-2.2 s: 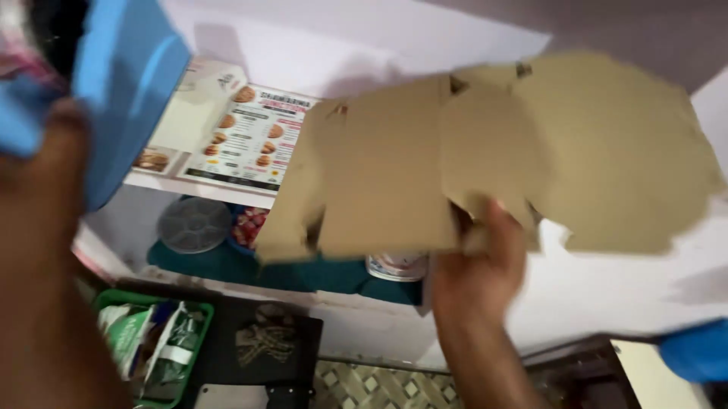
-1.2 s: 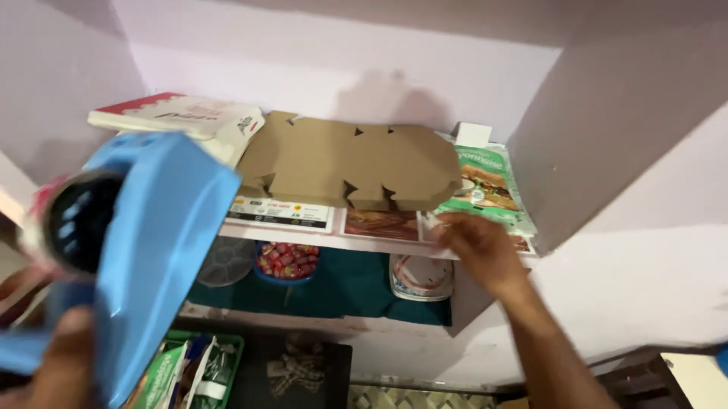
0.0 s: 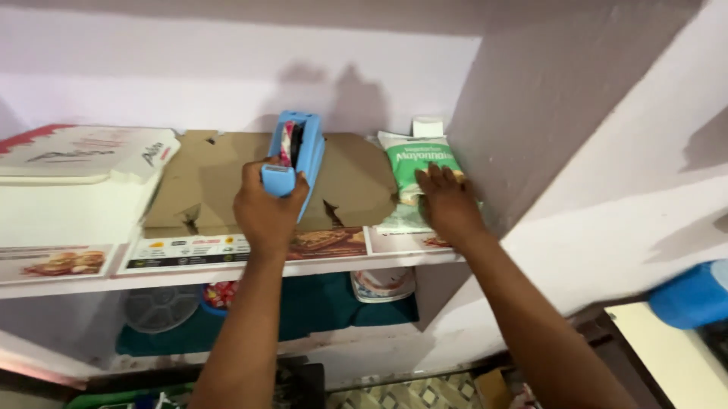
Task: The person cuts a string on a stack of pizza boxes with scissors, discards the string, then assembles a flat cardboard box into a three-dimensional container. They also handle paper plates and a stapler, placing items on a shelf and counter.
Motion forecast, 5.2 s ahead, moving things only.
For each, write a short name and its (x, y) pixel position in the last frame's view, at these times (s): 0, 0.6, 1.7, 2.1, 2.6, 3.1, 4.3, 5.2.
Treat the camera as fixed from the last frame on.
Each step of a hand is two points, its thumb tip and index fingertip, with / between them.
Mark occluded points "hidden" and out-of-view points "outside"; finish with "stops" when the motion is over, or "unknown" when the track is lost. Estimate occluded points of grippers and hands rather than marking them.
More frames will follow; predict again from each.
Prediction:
blue tape dispenser: (295, 159) (292, 149) (230, 155) stops
stack of flat brown cardboard box blanks: (250, 176) (250, 176) (270, 190) (204, 214) stops
green mayonnaise pouch: (423, 168) (421, 167) (441, 205) stops
stack of printed burger box blanks: hidden hidden hidden hidden outside outside outside (442, 157)
left hand: (301, 173)/(273, 162) (306, 179)/(263, 156) (247, 224)/(186, 170) (238, 285)/(194, 262) outside outside outside (390, 201)/(377, 190)
right hand: (428, 191)/(425, 164) (404, 214)/(401, 178) (347, 228)/(346, 189) (345, 238)/(338, 220) outside outside (457, 406)/(433, 392) (462, 117)/(460, 63)

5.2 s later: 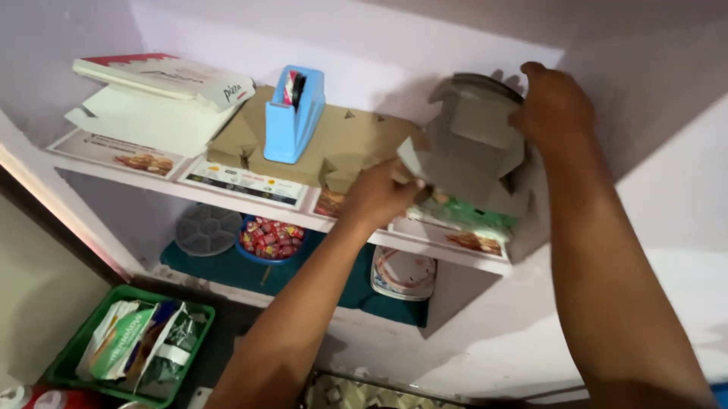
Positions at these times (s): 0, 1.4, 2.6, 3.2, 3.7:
blue tape dispenser: (293, 114) (184, 78) (198, 87) (178, 64) (137, 50)
stack of printed burger box blanks: (478, 145) (424, 130) stops
flat brown cardboard box blank: hidden hidden (320, 140) (329, 107) (283, 141)
left hand: (420, 186)/(413, 174) (160, 72)/(112, 48) (168, 84)/(125, 73) (127, 53)/(74, 48) (49, 11)/outside
right hand: (516, 122)/(528, 68) (308, 176)/(296, 152) (310, 163)/(289, 145) (324, 80)/(329, 75) (329, 162)/(310, 140)

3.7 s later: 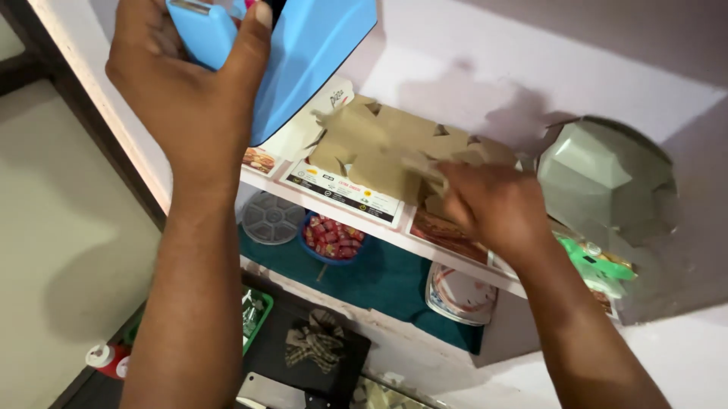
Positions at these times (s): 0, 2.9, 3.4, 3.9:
blue tape dispenser: (290, 51) (458, 153) (456, 153) (461, 150)
stack of printed burger box blanks: (603, 182) (378, 119) (383, 144) (383, 144)
flat brown cardboard box blank: (409, 159) outside outside outside
left hand: (252, 17)/outside (351, 114)/(335, 106) (482, 193)/(458, 156) (482, 201)/(456, 170)
right hand: (455, 188)/(440, 162) outside outside outside

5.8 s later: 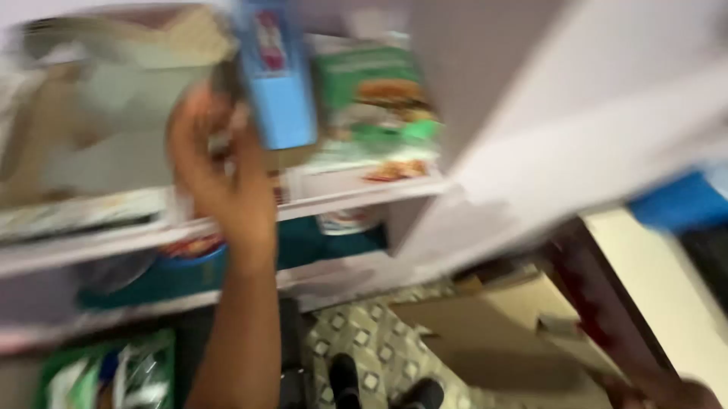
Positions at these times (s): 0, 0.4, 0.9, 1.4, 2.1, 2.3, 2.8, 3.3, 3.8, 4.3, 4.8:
flat brown cardboard box blank: (512, 341) outside outside outside outside outside outside outside (718, 398) (711, 395) outside
left hand: (246, 120)/(206, 98) outside/(703, 333) outside outside outside outside outside outside/(707, 281) (714, 355)/outside outside outside
right hand: (650, 401)/(636, 370) outside outside outside outside outside outside outside outside outside outside

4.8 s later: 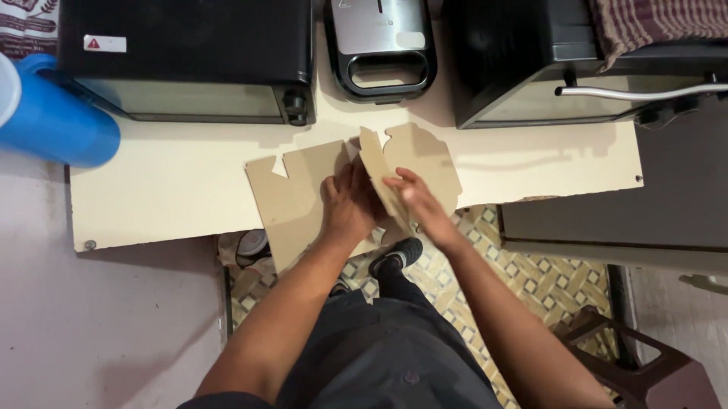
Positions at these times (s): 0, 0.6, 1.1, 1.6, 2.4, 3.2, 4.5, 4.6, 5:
left hand: (384, 204)/(379, 177) (354, 205)/(347, 175) (353, 212)/(347, 180) (344, 209)/(332, 174) (340, 186)/(335, 162) (280, 227)/(258, 204) (205, 281)/(231, 215) (228, 309)/(238, 249) (257, 320)/(227, 312)
right hand: (411, 190)/(393, 178) (353, 205)/(373, 168) (351, 256)/(380, 190) (372, 233)/(357, 200) (356, 260)/(366, 208) (374, 233)/(396, 261) (252, 340)/(210, 300) (221, 316)/(186, 278) (254, 337)/(231, 336)

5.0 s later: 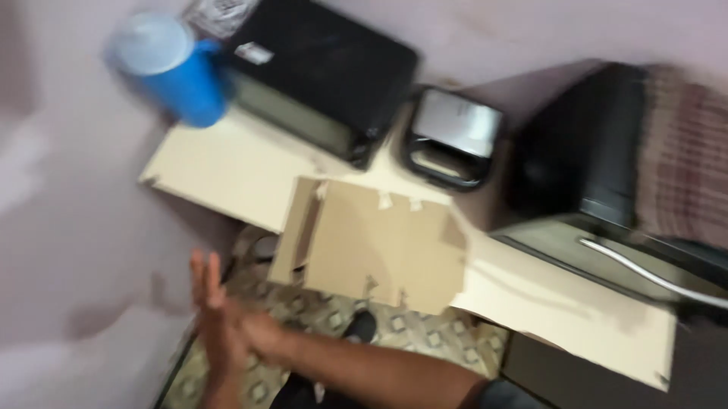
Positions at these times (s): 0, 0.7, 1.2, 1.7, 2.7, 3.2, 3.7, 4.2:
maroon striped cloth: (685, 165) outside (645, 180) outside outside outside outside outside
left hand: (226, 294)/(208, 274) (473, 310)/(481, 272) (583, 316)/(579, 300) (515, 365)/(511, 356) outside outside outside outside
right hand: (215, 304)/(199, 295) outside (610, 158)/(602, 124) (704, 291)/(701, 274) outside outside outside outside

